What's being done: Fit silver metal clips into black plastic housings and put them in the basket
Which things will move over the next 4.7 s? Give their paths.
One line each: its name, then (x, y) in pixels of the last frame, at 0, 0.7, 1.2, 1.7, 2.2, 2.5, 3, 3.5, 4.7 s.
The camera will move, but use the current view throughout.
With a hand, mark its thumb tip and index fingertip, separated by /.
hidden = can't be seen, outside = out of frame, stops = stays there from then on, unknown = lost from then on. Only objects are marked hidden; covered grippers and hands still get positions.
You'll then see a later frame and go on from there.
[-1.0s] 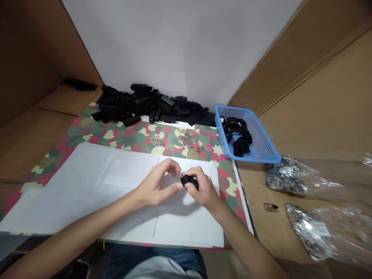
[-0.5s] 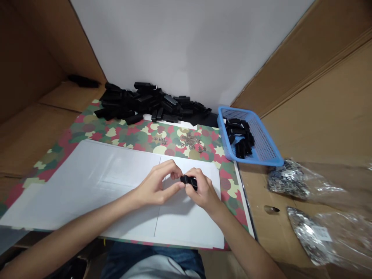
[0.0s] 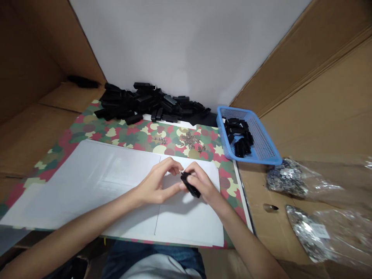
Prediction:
black plastic housing with white label: (191, 184) (197, 184) (198, 181) (193, 165) (190, 167) (198, 166) (177, 196) (177, 197) (173, 209)
left hand: (184, 184)/(185, 174) (184, 186)/(186, 181) (185, 183)/(186, 172) (160, 176)/(164, 168) (163, 171)/(161, 171) (146, 155)/(144, 155) (170, 193)/(167, 194) (173, 194)/(170, 196) (178, 205)/(175, 182)
right hand: (186, 176)/(186, 176) (195, 176)/(189, 178) (193, 169)/(189, 176) (196, 157)/(192, 160) (193, 159)/(189, 161) (203, 158)/(198, 160) (190, 184)/(182, 179) (190, 186)/(183, 180) (183, 189)/(174, 194)

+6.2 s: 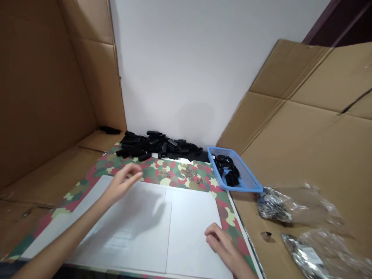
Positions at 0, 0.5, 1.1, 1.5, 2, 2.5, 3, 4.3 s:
black plastic housing with white label: (156, 155) (164, 147) (165, 151) (189, 196) (218, 187) (235, 173) stops
left hand: (141, 172)/(141, 172) (168, 158)/(166, 152) (170, 153)/(168, 152) (177, 195)/(181, 189) (154, 179)/(157, 184) unknown

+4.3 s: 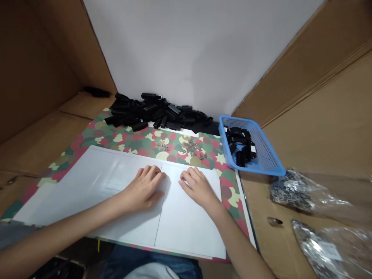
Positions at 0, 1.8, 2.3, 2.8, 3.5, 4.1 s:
black plastic housing with white label: (251, 151) (250, 151) (230, 159) (192, 166) (187, 167) (188, 168)
right hand: (181, 180)/(182, 183) (245, 140)/(249, 139) (234, 159)/(228, 155) (197, 167)/(196, 162) (192, 168)/(193, 165) (196, 166)/(195, 164)

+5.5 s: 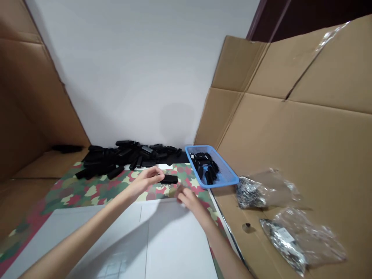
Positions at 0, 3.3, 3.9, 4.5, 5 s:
black plastic housing with white label: (168, 179) (210, 169) stops
left hand: (166, 177)/(162, 179) (102, 245)/(111, 228) (129, 233)/(132, 215) (143, 230)/(146, 218) (136, 187)/(136, 188)
right hand: (177, 194)/(177, 198) (190, 209)/(189, 213) (179, 209)/(179, 214) (162, 213)/(162, 220) (161, 200)/(161, 206)

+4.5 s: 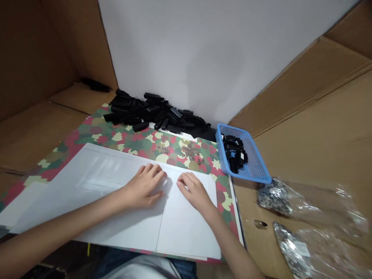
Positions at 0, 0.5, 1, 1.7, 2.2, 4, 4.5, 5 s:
black plastic housing: hidden hidden hidden hidden hidden (177, 124) (196, 111) (199, 126)
silver metal clip: hidden hidden hidden hidden hidden hidden (194, 147) (224, 126)
left hand: (162, 189)/(165, 179) (158, 147)/(158, 148) (161, 148)/(160, 148) (179, 154)/(180, 151) (183, 155)/(181, 153) (183, 127)/(179, 125) (187, 114)/(193, 118) (191, 128)/(198, 133)
right hand: (180, 181)/(179, 186) (183, 169)/(181, 175) (187, 169)/(185, 175) (198, 166)/(196, 170) (198, 167)/(195, 171) (192, 158)/(196, 155) (186, 152)/(188, 151) (226, 128)/(221, 128)

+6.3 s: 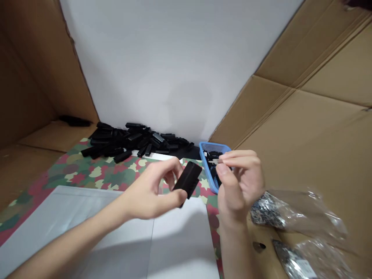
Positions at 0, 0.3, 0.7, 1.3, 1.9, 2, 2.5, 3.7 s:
black plastic housing: (187, 181) (177, 175) (181, 172) (180, 172) (178, 170) (178, 170) (165, 155) (174, 164)
silver metal clip: (216, 161) (219, 160) (207, 157) (196, 162) (173, 175) (173, 174) (172, 210) (194, 153)
left hand: (184, 190)/(180, 186) (176, 182)/(172, 179) (174, 168)/(183, 175) (174, 168)/(184, 175) (172, 167)/(182, 174) (173, 165)/(180, 171) (164, 158)/(160, 159) (169, 161)/(176, 166)
right hand: (222, 162)/(223, 168) (226, 161)/(227, 166) (212, 159)/(212, 168) (202, 157)/(202, 168) (201, 158)/(202, 167) (202, 156)/(201, 161) (201, 152)/(201, 158) (208, 144)/(205, 151)

